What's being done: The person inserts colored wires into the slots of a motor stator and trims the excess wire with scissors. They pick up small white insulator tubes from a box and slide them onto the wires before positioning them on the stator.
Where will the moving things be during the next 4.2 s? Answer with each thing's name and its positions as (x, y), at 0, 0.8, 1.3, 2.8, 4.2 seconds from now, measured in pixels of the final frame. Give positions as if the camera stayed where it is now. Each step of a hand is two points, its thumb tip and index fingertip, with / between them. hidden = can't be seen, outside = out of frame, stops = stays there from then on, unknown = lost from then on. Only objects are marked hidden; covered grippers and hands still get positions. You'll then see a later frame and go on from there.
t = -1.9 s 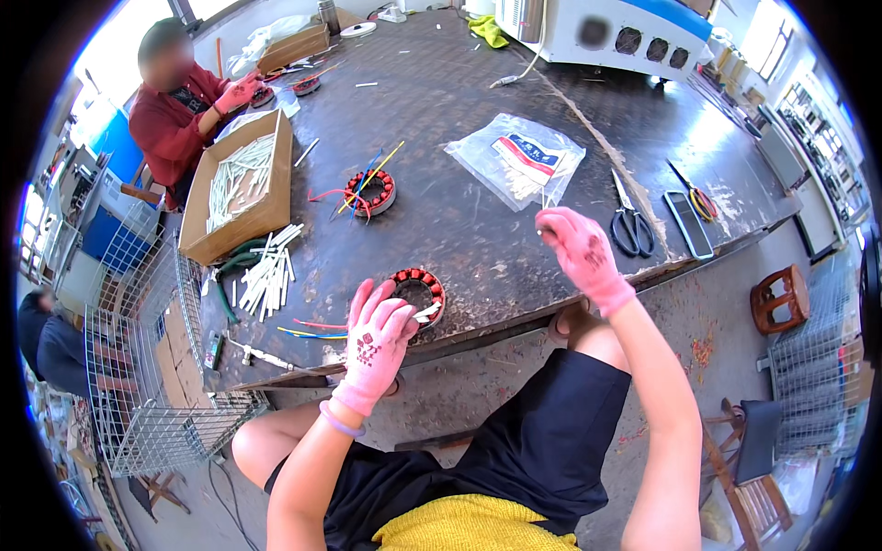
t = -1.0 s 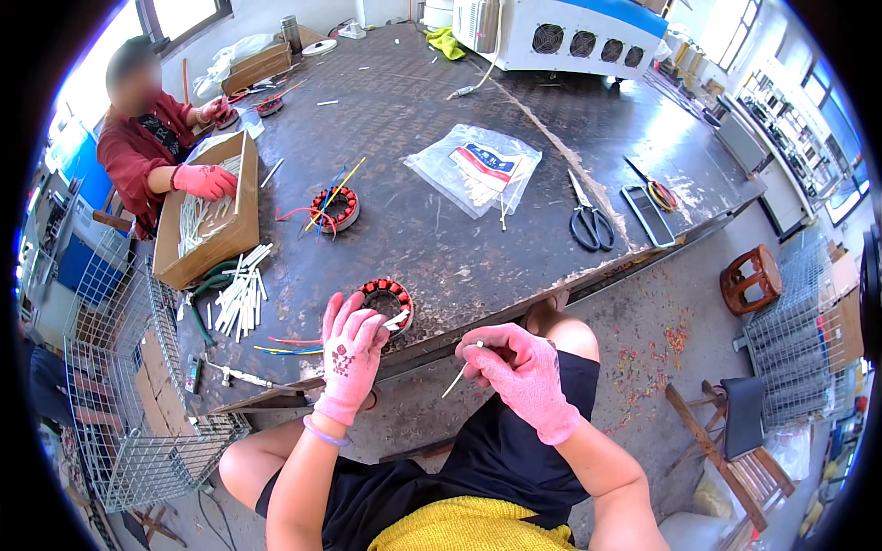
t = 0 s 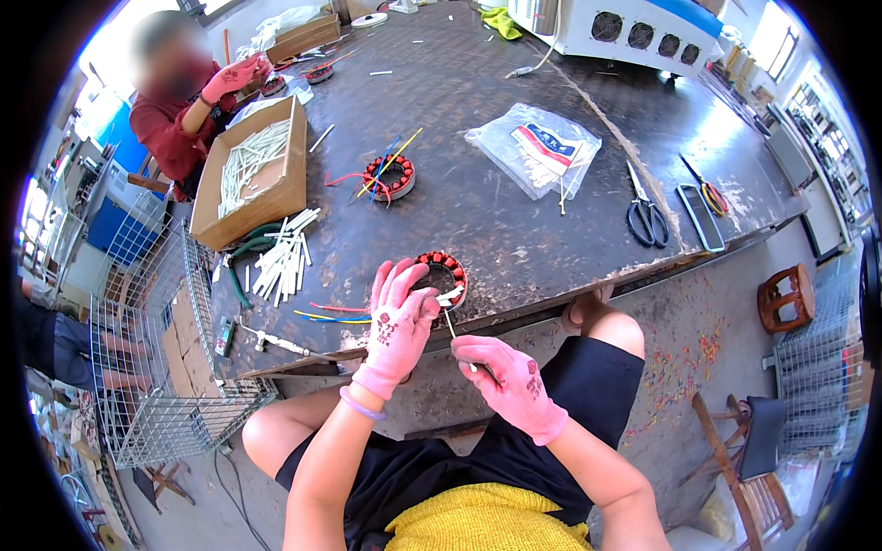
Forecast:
white cable tie: (453, 335) (444, 304) (446, 306) (449, 304) (421, 248)
right hand: (464, 372)/(461, 355) (452, 314)/(439, 315) (452, 320)/(442, 328) (451, 308)/(456, 296) (430, 259)/(429, 263)

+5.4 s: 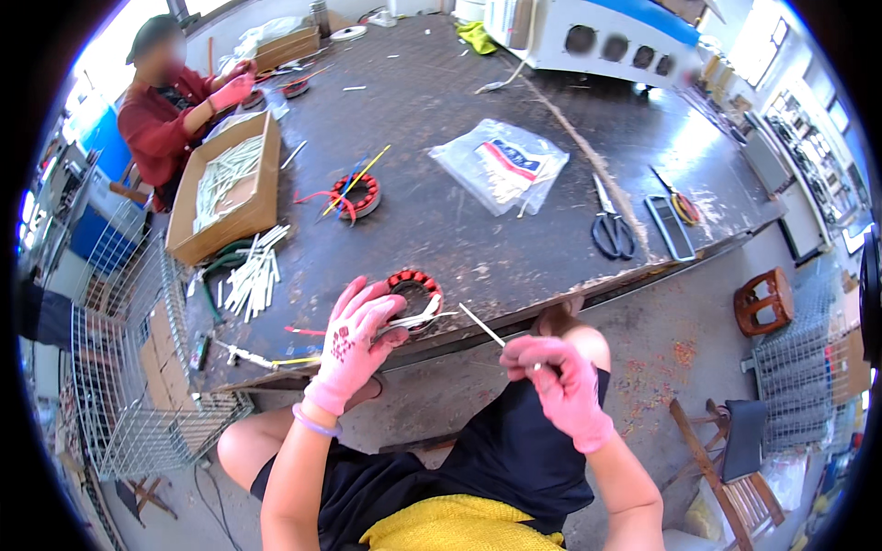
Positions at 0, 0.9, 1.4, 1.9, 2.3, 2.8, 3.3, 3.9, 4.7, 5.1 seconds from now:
white cable tie: (440, 315) (453, 313) (457, 314) (459, 315) (462, 315) (463, 314) hidden hidden hidden hidden
white cable tie: (489, 332) (432, 367) (413, 321) (421, 333) (421, 333) (424, 332) (412, 323) (423, 322) (432, 344) (424, 349)
white cable tie: (524, 207) (524, 207) (524, 207) (524, 207) (524, 207) (524, 207) (524, 207) (524, 207) (525, 207) (504, 253)
left hand: (402, 332)/(401, 303) (409, 333)/(412, 315) (409, 331)/(408, 315) (412, 335)/(425, 314) (411, 335)/(425, 313) (413, 335)/(426, 317) (423, 322)/(426, 311) (412, 325)/(422, 303) (431, 343)/(425, 317) (423, 343)/(420, 320)
right hand: (528, 369)/(521, 363) (453, 425)/(451, 410) (432, 367)/(426, 353) (428, 344)/(422, 343) (428, 342)/(423, 344) (424, 322)/(423, 334) (432, 313)/(426, 308) (435, 333)/(432, 334) (526, 220)/(525, 217) (515, 223)/(516, 215)

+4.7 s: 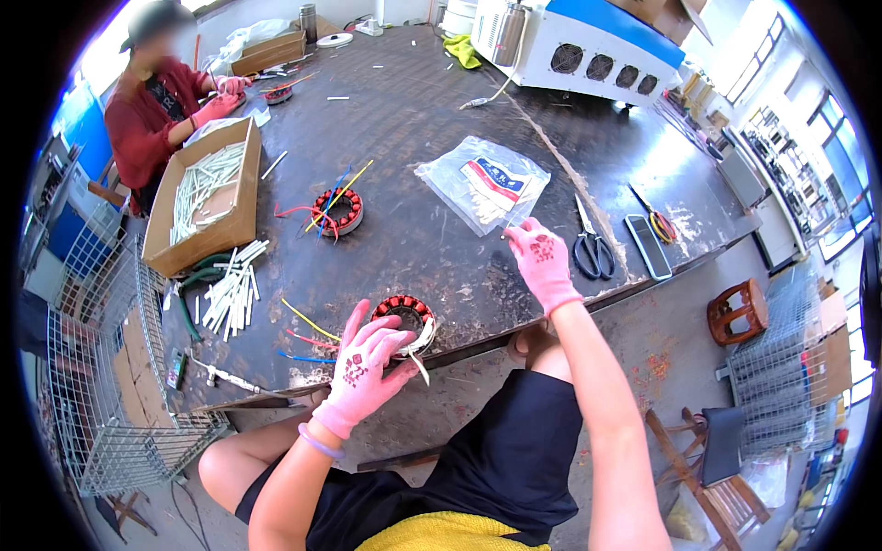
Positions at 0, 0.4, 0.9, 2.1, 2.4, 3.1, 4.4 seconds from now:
white cable tie: (419, 366) (411, 372) (361, 380) (361, 379) (362, 379) (369, 378) (374, 402)
white cable tie: (507, 227) (489, 274) (450, 371) (429, 382) (430, 383) (398, 338) (414, 359)
left hand: (415, 364)/(410, 339) (407, 364)/(405, 341) (395, 377)/(396, 349) (395, 375)/(394, 348) (395, 376)/(395, 348) (399, 373)/(396, 339) (402, 374)/(412, 340)
right hand: (509, 240)/(507, 237) (499, 243)/(500, 235) (480, 419)/(479, 408) (454, 424)/(451, 411) (450, 419)/(442, 402) (421, 371)/(412, 356) (424, 358)/(415, 380)

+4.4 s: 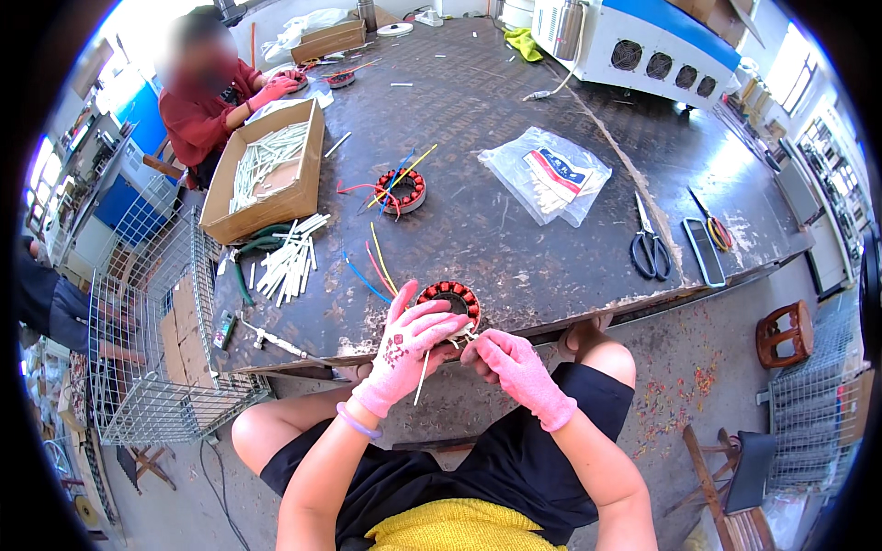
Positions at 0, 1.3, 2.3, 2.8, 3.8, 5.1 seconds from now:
red-coil stator with white-sleeved leads: (448, 313) (447, 311) (449, 309) (455, 317) (413, 314) (413, 314)
black-handled scissors: (648, 242) (648, 242) (648, 242) (648, 242) (547, 361) (467, 399)
white cable tie: (422, 377) (430, 359) (449, 378) (459, 382) (340, 330) (340, 330)
white cable tie: (467, 337) (448, 304) (468, 354) (444, 260) hidden (360, 367)
left hand: (453, 353)/(468, 321) (462, 336)/(460, 321) (464, 343)/(464, 316) (474, 348)/(469, 320) (412, 370)/(384, 338) (379, 356)/(398, 368)
right hand: (477, 339)/(465, 360) (467, 326)/(467, 316) (478, 342)/(478, 346) (447, 278)/(449, 285) (546, 389)/(529, 386) (475, 412)/(472, 431)

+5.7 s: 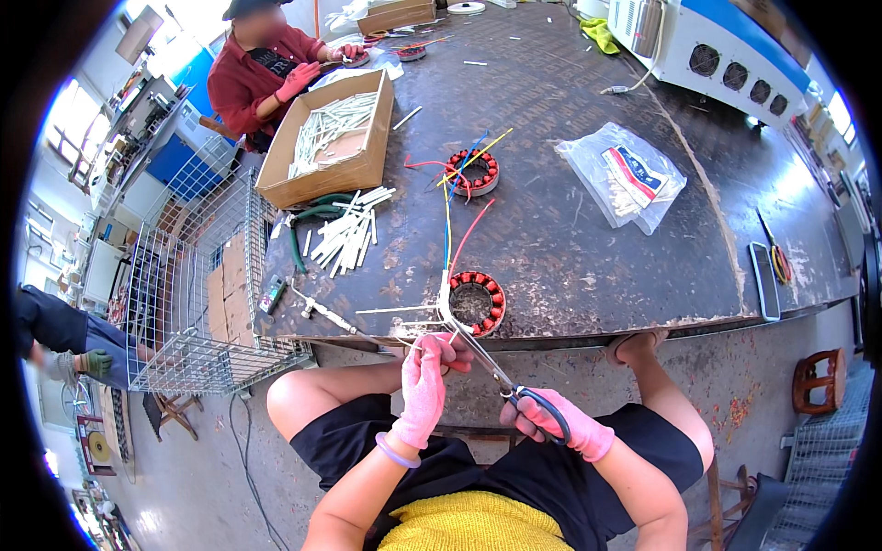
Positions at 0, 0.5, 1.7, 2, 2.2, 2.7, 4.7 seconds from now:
black-handled scissors: (511, 391) (512, 407) (474, 392) (462, 378) (466, 376) (654, 281) (691, 256)
left hand: (430, 339)/(447, 356) (431, 335)/(429, 331) (407, 291)/(421, 294) (402, 296)/(425, 306) (406, 297)/(427, 306) (256, 271)/(284, 283) (257, 324)/(265, 330)
right hand: (516, 407)/(518, 421) (518, 423)/(509, 437) (482, 402)/(465, 426) (471, 387)/(451, 410) (466, 379)/(451, 409) (641, 300)/(654, 297) (465, 287)/(464, 268)

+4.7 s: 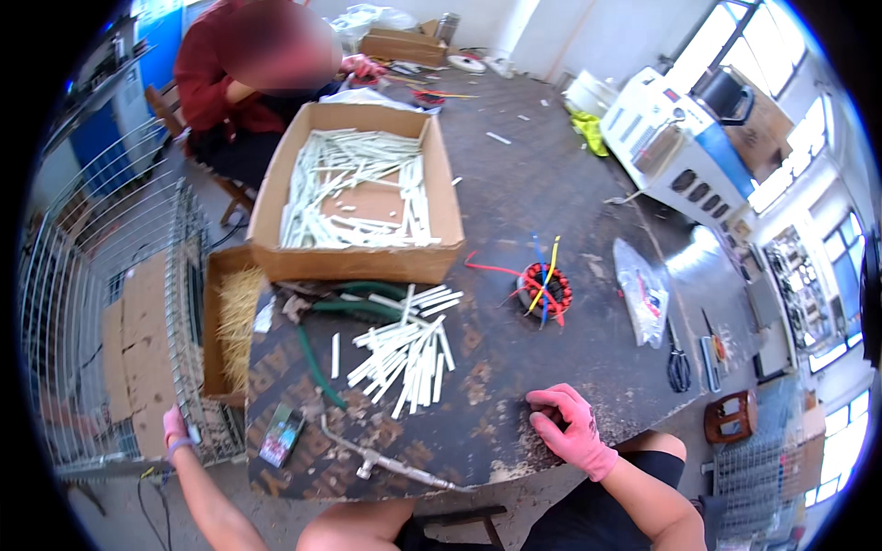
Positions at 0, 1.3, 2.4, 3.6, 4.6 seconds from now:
red-coil stator with loose colored wires: (544, 291) (570, 409) (588, 421) (601, 418) (582, 438)
left hand: (191, 397)/(199, 405) (550, 472)/(561, 443) (572, 446)/(563, 422) (576, 419)/(571, 421) (591, 463)/(596, 449)
right hand: (538, 417)/(537, 397) (545, 425)/(553, 409) (599, 414)/(589, 400) (624, 405)/(612, 397) (399, 203)/(397, 199)

